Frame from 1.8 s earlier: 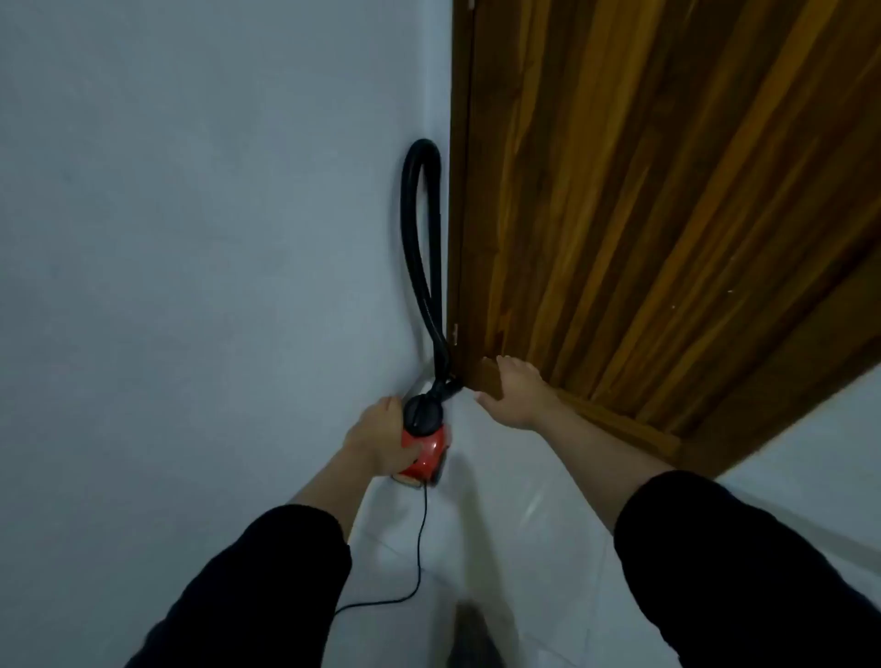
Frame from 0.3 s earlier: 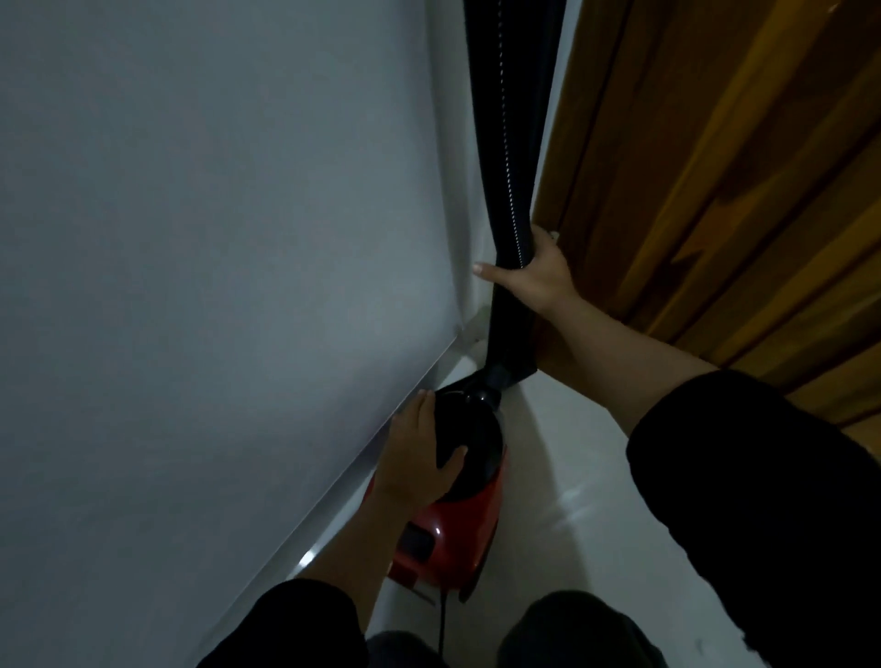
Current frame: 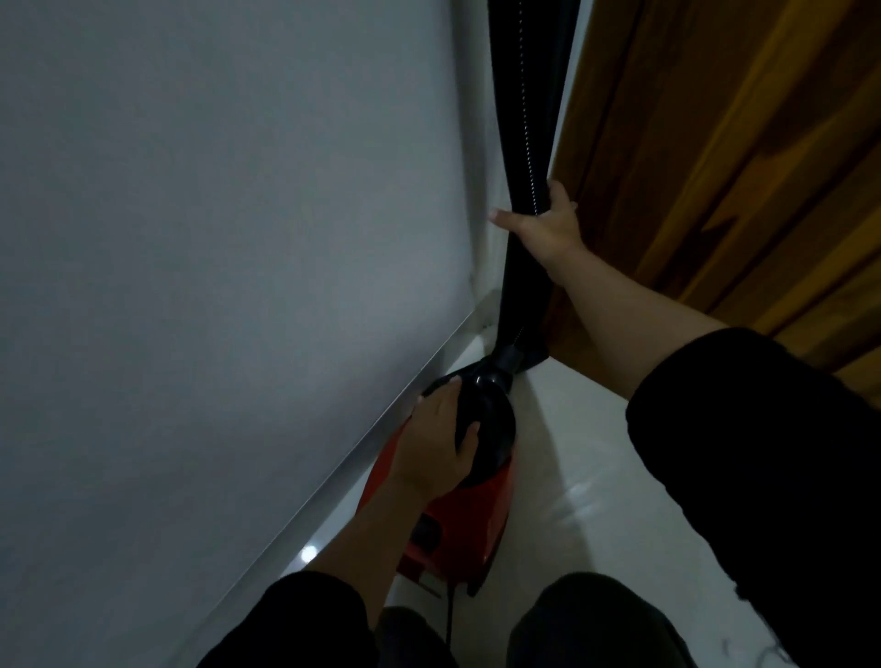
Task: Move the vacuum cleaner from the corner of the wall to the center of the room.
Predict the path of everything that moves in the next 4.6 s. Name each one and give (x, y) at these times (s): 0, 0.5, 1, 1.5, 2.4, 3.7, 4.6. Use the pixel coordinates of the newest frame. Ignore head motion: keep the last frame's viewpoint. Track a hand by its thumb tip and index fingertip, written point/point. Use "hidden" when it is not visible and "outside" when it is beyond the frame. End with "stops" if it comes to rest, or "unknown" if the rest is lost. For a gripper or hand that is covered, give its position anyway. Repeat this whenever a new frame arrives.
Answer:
red and black vacuum cleaner body: (452, 501) (449, 502) (442, 553) hidden hidden hidden hidden
black vacuum wand with hose and floor nozzle: (529, 186) (532, 208) outside hidden hidden hidden hidden
left hand: (476, 419)/(457, 383) (473, 417)/(455, 376) (457, 444)/(437, 395) unknown
right hand: (493, 214)/(532, 185) (493, 215)/(520, 194) (505, 200)/(532, 181) unknown

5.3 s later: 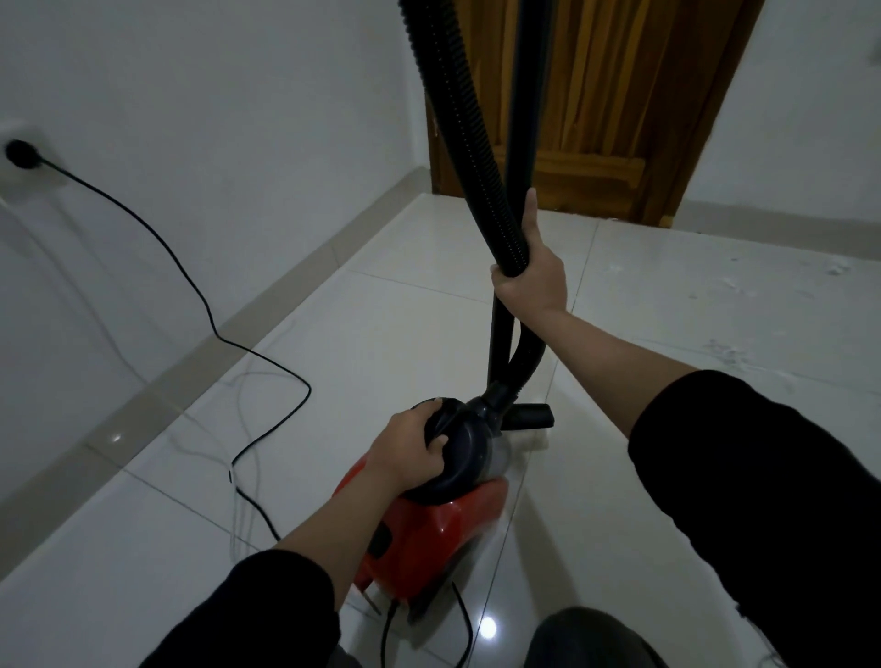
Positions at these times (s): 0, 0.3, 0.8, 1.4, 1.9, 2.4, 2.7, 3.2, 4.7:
red and black vacuum cleaner body: (429, 507) (443, 532) (443, 537) (445, 527) stops
black vacuum wand with hose and floor nozzle: (516, 220) (525, 248) (531, 260) (533, 252) (541, 186) (529, 180) (523, 182) (524, 231) (538, 255)
left hand: (441, 440)/(437, 403) (450, 471)/(444, 434) (455, 473)/(445, 435) (502, 359)/(454, 313) (530, 213)/(481, 147) (519, 192)/(479, 142) (515, 198)/(475, 148) (459, 442)/(427, 393) (432, 570)/(395, 556)
right hand: (501, 267)/(540, 193) (509, 300)/(546, 235) (514, 303)/(554, 239) (514, 304)/(558, 243) (494, 275)/(560, 199) (490, 260)/(545, 183) (497, 268)/(538, 188) (507, 269)/(544, 196) (519, 268)/(554, 205)

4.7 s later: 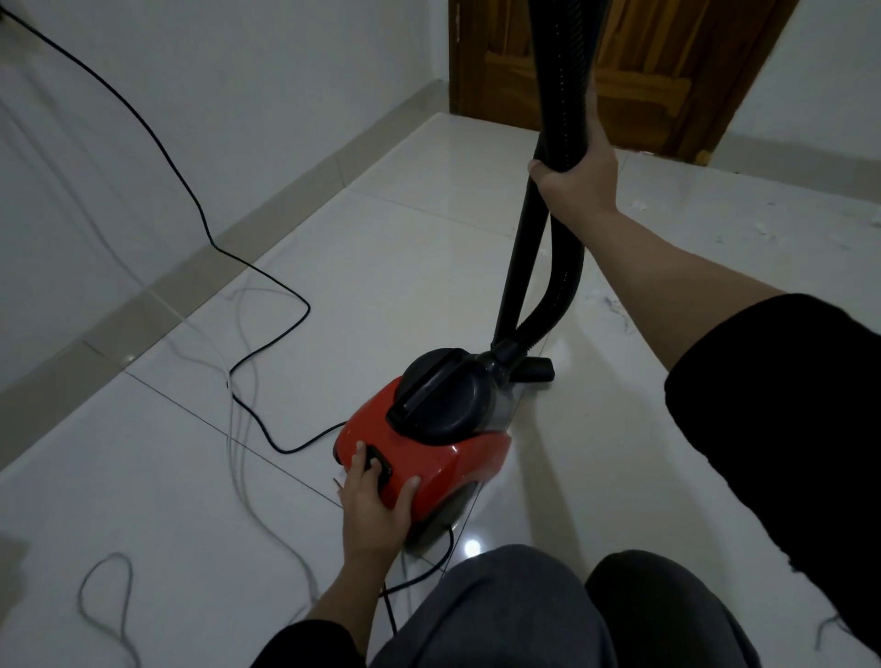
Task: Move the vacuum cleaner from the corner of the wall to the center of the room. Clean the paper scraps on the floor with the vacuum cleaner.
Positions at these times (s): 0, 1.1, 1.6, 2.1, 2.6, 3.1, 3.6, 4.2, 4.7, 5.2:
black vacuum wand with hose and floor nozzle: (557, 152) (571, 135) (588, 39) outside outside hidden hidden hidden hidden (38, 246)
left hand: (417, 476)/(383, 462) (441, 384)/(435, 359) outside outside unknown
right hand: (534, 165)/(583, 89) (520, 151)/(590, 83) (505, 45)/outside outside outside unknown

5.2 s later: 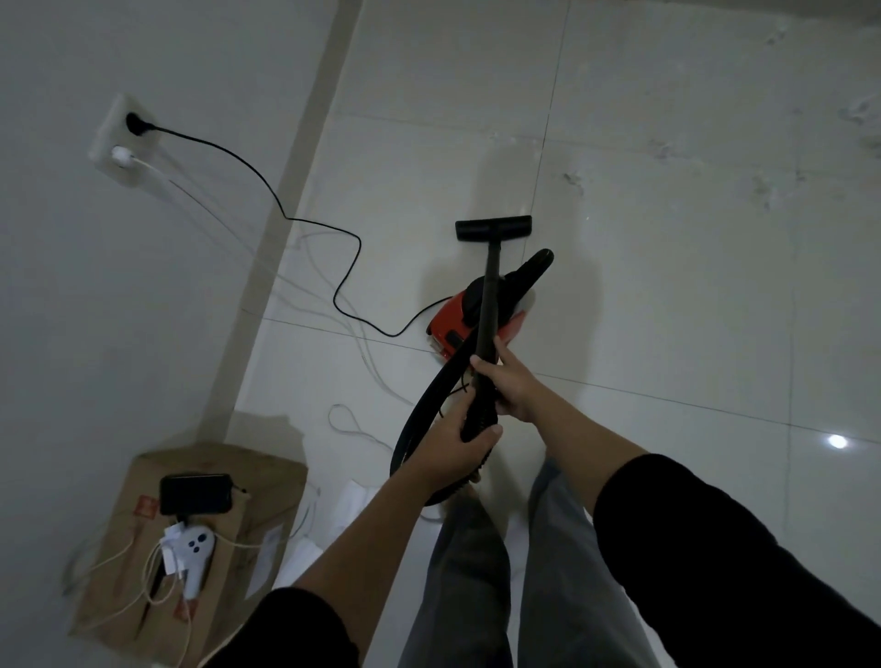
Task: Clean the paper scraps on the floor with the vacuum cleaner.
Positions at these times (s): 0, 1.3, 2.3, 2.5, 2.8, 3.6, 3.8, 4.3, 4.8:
black vacuum wand with hose and floor nozzle: (489, 320) (508, 227) (498, 108) (512, 84) (535, 45) outside outside outside outside
left hand: (500, 427)/(483, 383) (511, 305)/(496, 274) (492, 162)/(479, 138) (504, 141)/(490, 120) (538, 98)/(519, 78) (556, 26)/(538, 17) (563, 2)/outside outside outside
right hand: (469, 360)/(489, 335) (477, 271)/(498, 257) (478, 158)/(486, 154) (487, 137)/(500, 131) (512, 102)/(528, 96) (528, 40)/(540, 37) (531, 26)/(544, 21) outside outside

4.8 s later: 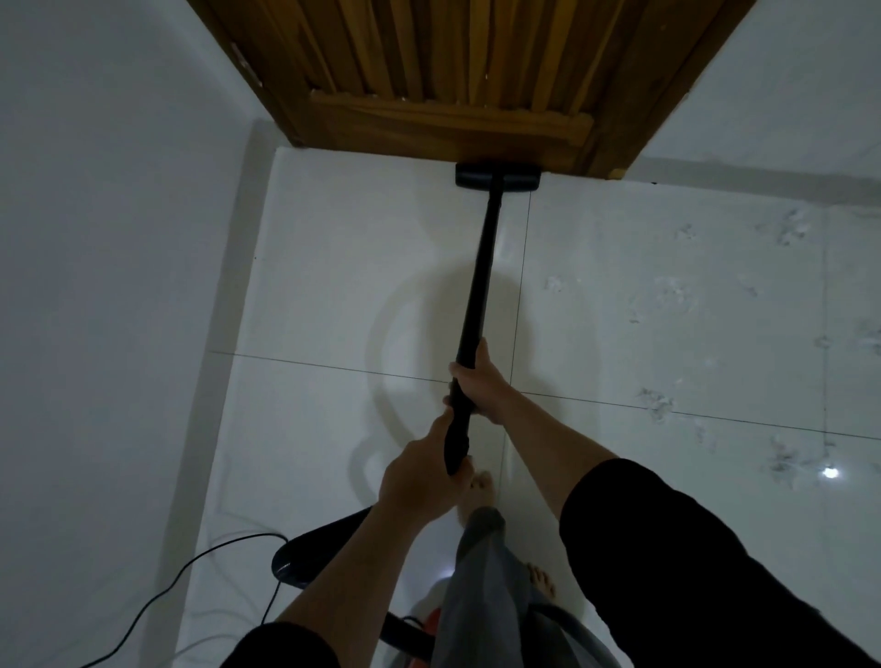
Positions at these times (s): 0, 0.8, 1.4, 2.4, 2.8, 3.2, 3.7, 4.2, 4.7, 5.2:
black vacuum wand with hose and floor nozzle: (475, 314) (473, 311) (536, 320) (606, 359) (645, 436) (665, 490) (659, 559) outside outside outside
left hand: (471, 445)/(451, 395) (460, 447)/(449, 394) (534, 448)/(524, 398) (628, 502)/(608, 454) (696, 602)/(658, 545) outside/(689, 628) outside outside outside outside
right hand: (450, 370)/(468, 340) (450, 373)/(470, 331) (518, 368)/(525, 336) (577, 399)/(575, 366) (607, 467)/(601, 434) (625, 525)/(617, 484) (614, 585)/(610, 538) outside/(588, 624) outside/(557, 648) outside/(561, 650)

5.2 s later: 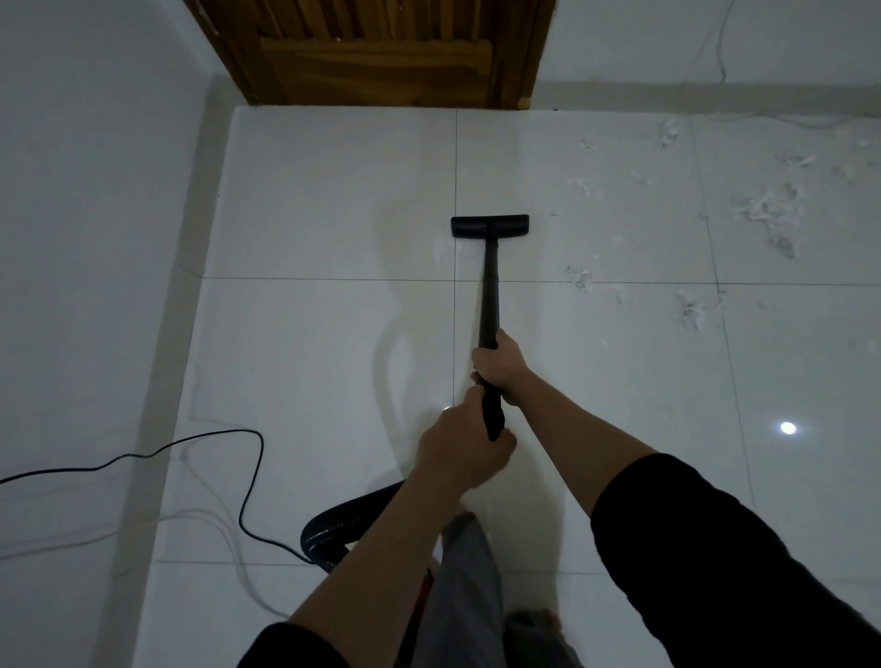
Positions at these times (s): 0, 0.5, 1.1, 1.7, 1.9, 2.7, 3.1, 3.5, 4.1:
black vacuum wand with hose and floor nozzle: (489, 317) (504, 388) (535, 515) (546, 584) (543, 596) outside outside outside outside
left hand: (508, 426)/(491, 403) (529, 521)/(513, 487) outside/(553, 654) outside outside outside outside outside outside
right hand: (477, 359)/(478, 338) (486, 427)/(486, 402) (508, 536)/(506, 506) (519, 603)/(515, 562) (518, 617)/(515, 576) outside/(502, 651) outside outside outside

